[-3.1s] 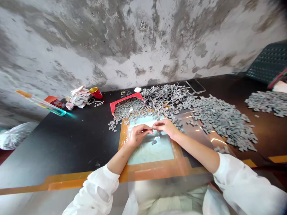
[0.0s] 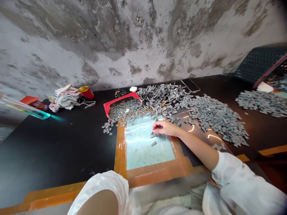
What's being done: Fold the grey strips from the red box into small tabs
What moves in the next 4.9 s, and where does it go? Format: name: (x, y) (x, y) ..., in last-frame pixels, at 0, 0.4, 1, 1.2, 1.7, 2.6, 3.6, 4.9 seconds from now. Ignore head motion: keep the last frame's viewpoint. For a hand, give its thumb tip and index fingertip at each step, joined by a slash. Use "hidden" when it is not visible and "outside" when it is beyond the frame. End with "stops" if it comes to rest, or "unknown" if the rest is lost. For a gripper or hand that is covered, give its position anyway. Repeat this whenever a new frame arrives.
small folded grey tab: (152, 133) (159, 134) (159, 134) (159, 134) (159, 134) hidden hidden hidden
grey fabric strip: hidden hidden hidden hidden (157, 114) (148, 123) (150, 125) (148, 126)
right hand: (153, 133)/(153, 132) (158, 125)/(156, 122) (168, 119)/(165, 117) (158, 121)/(155, 119) (158, 113)/(156, 113) (149, 123)/(150, 118) (150, 126)/(149, 122) (148, 128)/(147, 125)

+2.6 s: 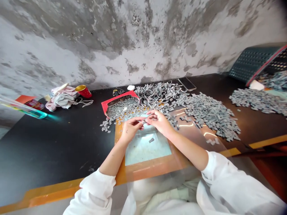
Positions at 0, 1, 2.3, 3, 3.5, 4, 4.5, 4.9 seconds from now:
right hand: (147, 120)/(147, 115) (148, 123)/(147, 119) (146, 125)/(145, 122) (146, 126)/(145, 123) (146, 124)/(146, 117) (148, 121)/(152, 114) (147, 123)/(146, 122) (146, 124)/(143, 124)

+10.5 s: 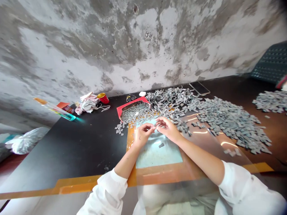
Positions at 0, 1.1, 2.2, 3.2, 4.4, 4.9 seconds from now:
small folded grey tab: (161, 145) (161, 145) (161, 145) (161, 139) hidden hidden
left hand: (156, 128)/(154, 128) (155, 131)/(155, 129) (144, 123)/(143, 121) (143, 125)/(144, 123) stops
right hand: (158, 127)/(156, 122) (157, 129)/(156, 129) (175, 117)/(173, 114) (160, 139)/(158, 135) (201, 140)/(196, 136) (173, 129)/(176, 120)

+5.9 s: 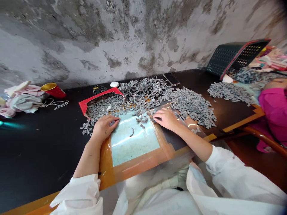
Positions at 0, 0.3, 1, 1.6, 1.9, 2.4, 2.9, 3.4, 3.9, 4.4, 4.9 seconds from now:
grey fabric strip: hidden hidden hidden hidden (151, 118) (130, 119) (129, 120) (130, 121) stops
left hand: (119, 121)/(120, 119) (119, 121)/(120, 119) (119, 121)/(120, 119) (120, 121)/(120, 118) (122, 121)/(122, 120) (122, 120)/(122, 118) (127, 119)/(125, 119) (130, 122)/(127, 119) (129, 121)/(127, 115) (130, 122)/(128, 120) (131, 124)/(130, 121)
right hand: (155, 118)/(153, 119) (166, 110)/(164, 107) (175, 123)/(171, 123) (165, 110)/(164, 109) (150, 120)/(151, 120) (131, 118)/(129, 117) (131, 119)/(132, 118) (132, 121)/(130, 121) (132, 121)/(130, 122) (134, 119)/(131, 120) (133, 122)/(130, 122)

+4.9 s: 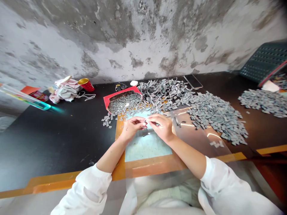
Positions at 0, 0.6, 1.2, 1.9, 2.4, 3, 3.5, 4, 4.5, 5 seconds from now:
left hand: (147, 123)/(145, 121) (145, 123)/(145, 119) (142, 119)/(141, 114) (144, 122)/(142, 122) (145, 124)/(140, 119) (144, 122)/(138, 119) (146, 126)/(147, 121) (145, 122)/(144, 117) (145, 124)/(140, 115) (144, 122)/(143, 122)
right hand: (149, 122)/(146, 122) (148, 123)/(143, 122) (146, 122)/(148, 115) (146, 125)/(146, 115) (145, 126)/(143, 121) (145, 126)/(144, 116) (146, 123)/(148, 115) (148, 121)/(148, 119) (146, 124)/(143, 122) (147, 121)/(145, 120)

